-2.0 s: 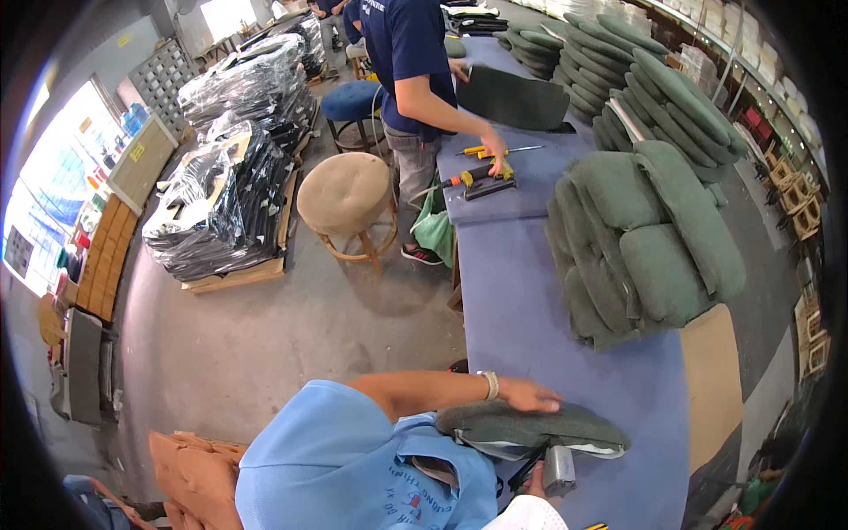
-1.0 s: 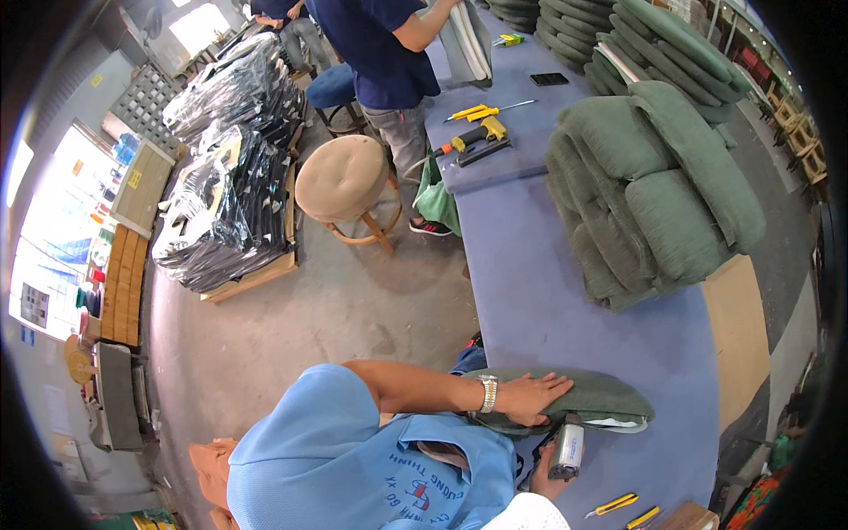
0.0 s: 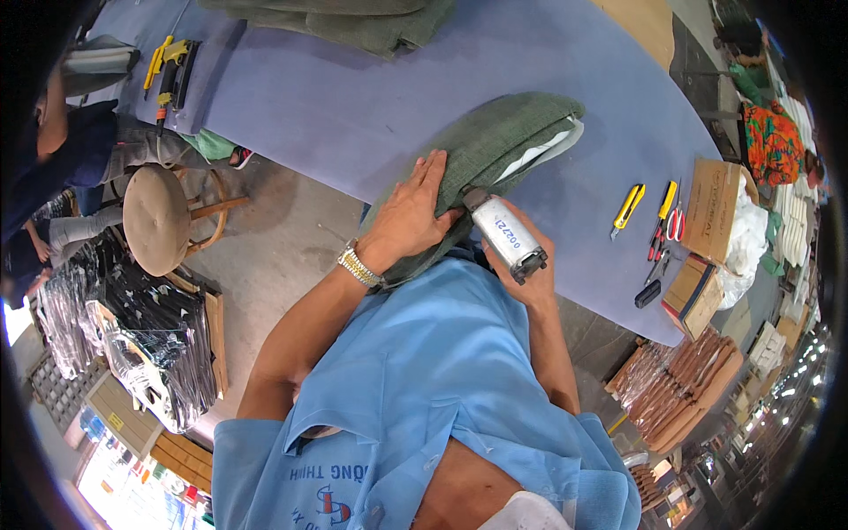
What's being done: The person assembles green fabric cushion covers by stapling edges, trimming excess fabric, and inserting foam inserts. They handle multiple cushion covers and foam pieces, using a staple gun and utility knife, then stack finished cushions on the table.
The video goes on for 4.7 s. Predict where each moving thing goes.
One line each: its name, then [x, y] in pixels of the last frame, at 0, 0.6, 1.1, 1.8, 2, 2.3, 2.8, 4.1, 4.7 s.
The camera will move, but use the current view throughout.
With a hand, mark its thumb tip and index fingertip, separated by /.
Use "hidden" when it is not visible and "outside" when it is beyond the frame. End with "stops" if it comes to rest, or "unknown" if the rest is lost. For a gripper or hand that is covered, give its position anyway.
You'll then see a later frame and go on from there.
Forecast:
silver pneumatic staple gun: [507, 236] [501, 246] [502, 250] [498, 243] [495, 252] [495, 251] [487, 260] [466, 279] [459, 286]
left hand: [452, 214]/[437, 152] [450, 221]/[441, 157] [447, 220]/[440, 157] [446, 228]/[433, 162] [441, 230]/[431, 165] [442, 232]/[433, 167] [440, 233]/[435, 170] [421, 250]/[422, 183] [417, 249]/[423, 183]
right hand: [485, 243]/[497, 203] [480, 258]/[487, 206] [481, 263]/[486, 215] [477, 255]/[486, 209] [475, 261]/[482, 215] [477, 261]/[481, 215] [474, 267]/[477, 220] [454, 285]/[462, 236] [449, 296]/[457, 242]

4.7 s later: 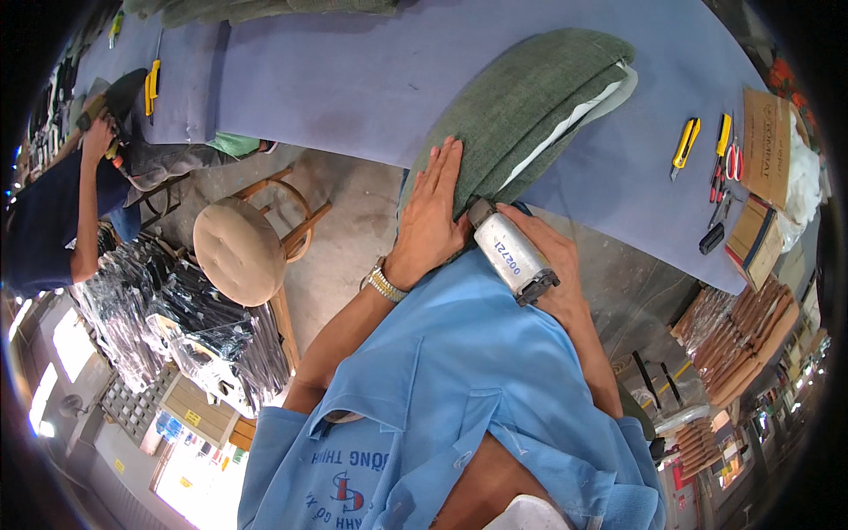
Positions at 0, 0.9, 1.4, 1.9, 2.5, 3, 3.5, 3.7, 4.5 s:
green fabric cushion: [517, 122] [507, 124] [513, 125] [509, 129] [509, 128] [497, 127] [506, 128] stops
silver pneumatic staple gun: [511, 253] [484, 227] [474, 245] [473, 256] [458, 257] [441, 250] [441, 263] [441, 264] [435, 266]
left hand: [462, 213]/[456, 141] [443, 208]/[432, 127] [426, 205]/[432, 129] [432, 210]/[437, 136] [433, 217]/[434, 138] [415, 226]/[410, 142] [409, 226]/[409, 149] [413, 230]/[410, 154] [410, 224]/[407, 153]
right hand: [501, 264]/[503, 204] [467, 238]/[477, 181] [456, 250]/[469, 197] [454, 259]/[470, 207] [443, 261]/[459, 208] [430, 254]/[447, 196] [430, 269]/[443, 211] [428, 268]/[445, 210] [424, 269]/[435, 212]

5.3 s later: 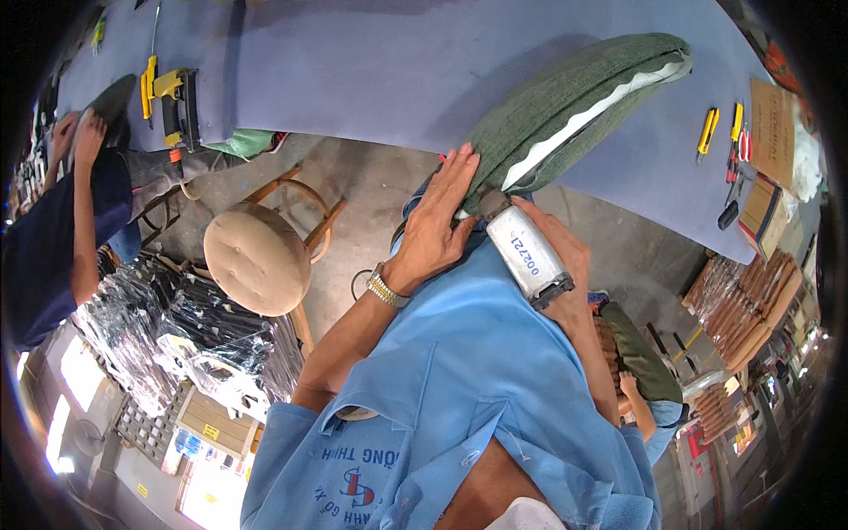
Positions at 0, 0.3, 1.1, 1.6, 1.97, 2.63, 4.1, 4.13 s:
green fabric cushion: [572, 111] [571, 112] [566, 114] [567, 116] [566, 109] [573, 118] [585, 66] [589, 69]
silver pneumatic staple gun: [527, 253] [525, 258] [539, 252] [529, 263] [523, 247] [680, 149] [649, 126] [649, 126]
left hand: [471, 220]/[474, 156] [472, 224]/[482, 166] [478, 225]/[468, 155] [473, 228]/[476, 165] [476, 222]/[461, 157] [505, 222]/[497, 169] [525, 178]/[520, 156] [541, 173]/[527, 151]
right hand: [508, 256]/[518, 199] [508, 261]/[515, 204] [514, 257]/[520, 203] [510, 267]/[513, 209] [507, 263]/[505, 203] [666, 152]/[679, 133] [555, 143]/[532, 108] [574, 126]/[556, 94]

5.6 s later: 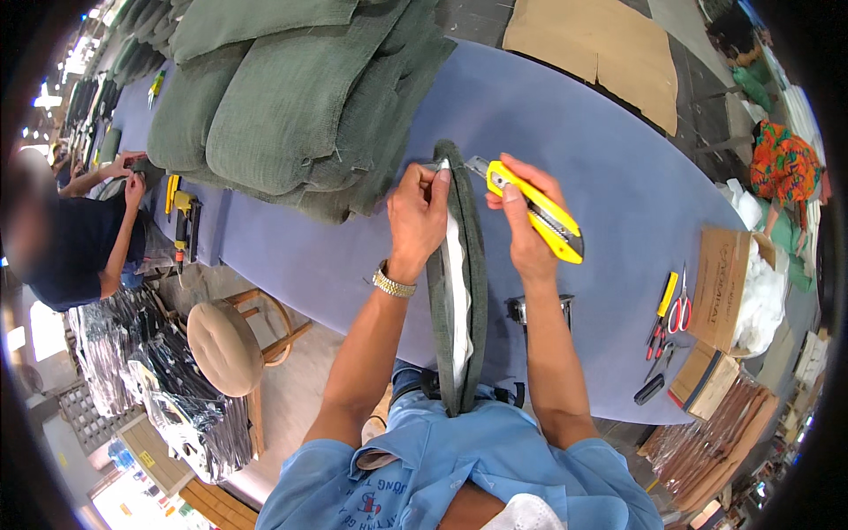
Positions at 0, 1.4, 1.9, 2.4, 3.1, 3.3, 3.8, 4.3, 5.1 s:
green fabric cushion: [456, 278] [468, 281] [468, 281] [468, 297] [462, 313] [464, 314] [461, 304] [458, 301] [464, 307]
yellow and black utility knife: [534, 212] [504, 236] [519, 272] [531, 327] [530, 347] [542, 344] [559, 335] [534, 310] [534, 333]
green-gray fabric strip: hidden hidden hidden hidden [492, 210] [488, 236] [465, 224] [456, 224] [489, 212]
left hand: [446, 176]/[435, 188] [452, 171]/[449, 185] [449, 164]/[447, 180] [464, 165]/[454, 178] [492, 223]/[470, 215] [485, 229]/[474, 221] [462, 216]/[459, 213] [457, 194]/[458, 212] [494, 207]/[478, 223]
right hand: [508, 191]/[514, 172] [481, 207]/[488, 198] [490, 238]/[497, 229] [500, 282]/[506, 273] [497, 305]/[502, 292] [506, 297]/[512, 286] [520, 289]/[526, 275] [495, 270]/[503, 256] [500, 290]/[508, 275]

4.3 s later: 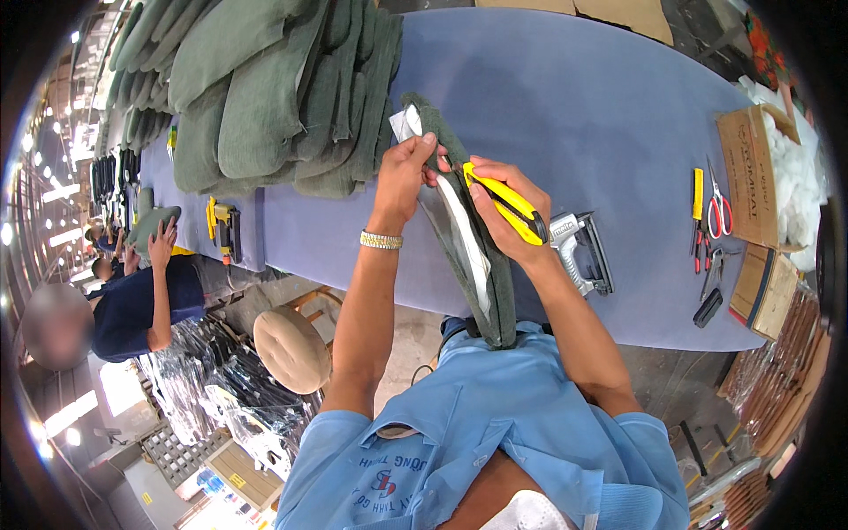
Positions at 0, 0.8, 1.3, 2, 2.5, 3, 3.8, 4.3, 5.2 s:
green fabric cushion: [464, 232] [464, 233] [459, 232] [458, 228] [469, 234] [463, 210] [467, 217] [475, 217] [436, 227]
yellow and black utility knife: [505, 204] [513, 228] [518, 239] [531, 284] [547, 333] [555, 319] [560, 343] [564, 363] [632, 232]
green-gray fabric strip: [441, 162] [461, 139] [468, 149] [461, 146] [479, 131] [496, 247] [473, 244] [471, 246] [384, 283]
left hand: [431, 135]/[441, 151] [461, 133]/[456, 153] [470, 134]/[464, 159] [464, 116]/[464, 141] [489, 154]/[467, 144] [512, 257]/[482, 247] [505, 241]/[495, 249] [503, 240]/[491, 245] [402, 276]/[399, 282]
right hand: [476, 187]/[479, 171] [489, 206]/[490, 188] [491, 220]/[494, 208] [503, 265]/[510, 256] [523, 315]/[529, 308] [532, 306]/[537, 294] [537, 327]/[542, 319] [542, 348]/[548, 342] [627, 240]/[639, 205]

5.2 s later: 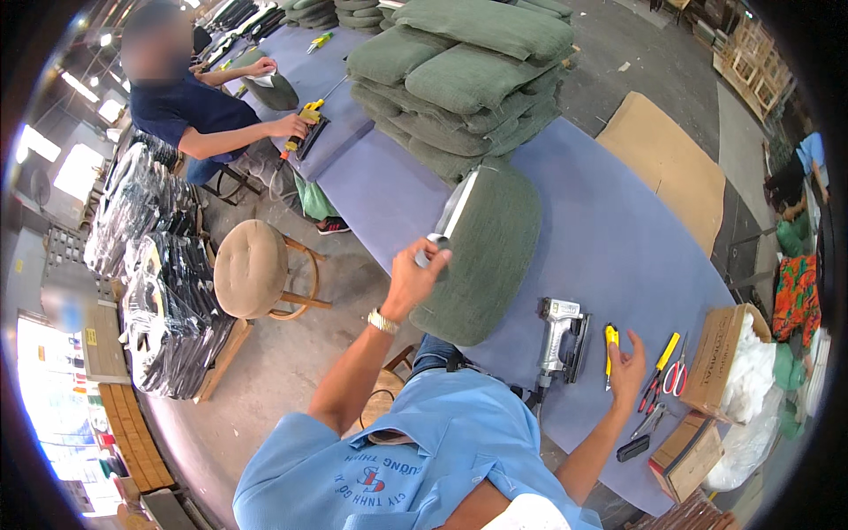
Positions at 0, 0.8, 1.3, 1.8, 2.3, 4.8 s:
green-gray fabric strip: [432, 252] [454, 314] [420, 279] [285, 279] hidden hidden
left hand: [450, 256]/[441, 261] [439, 334]/[436, 318] [358, 349]/[357, 349] [295, 342]/[301, 345] [254, 347]/[262, 349] unknown
right hand: [606, 350]/[627, 330] [456, 323]/[448, 319] [415, 286]/[415, 286] [283, 286]/[283, 286] [373, 277]/[404, 278] [551, 341]/[560, 340]

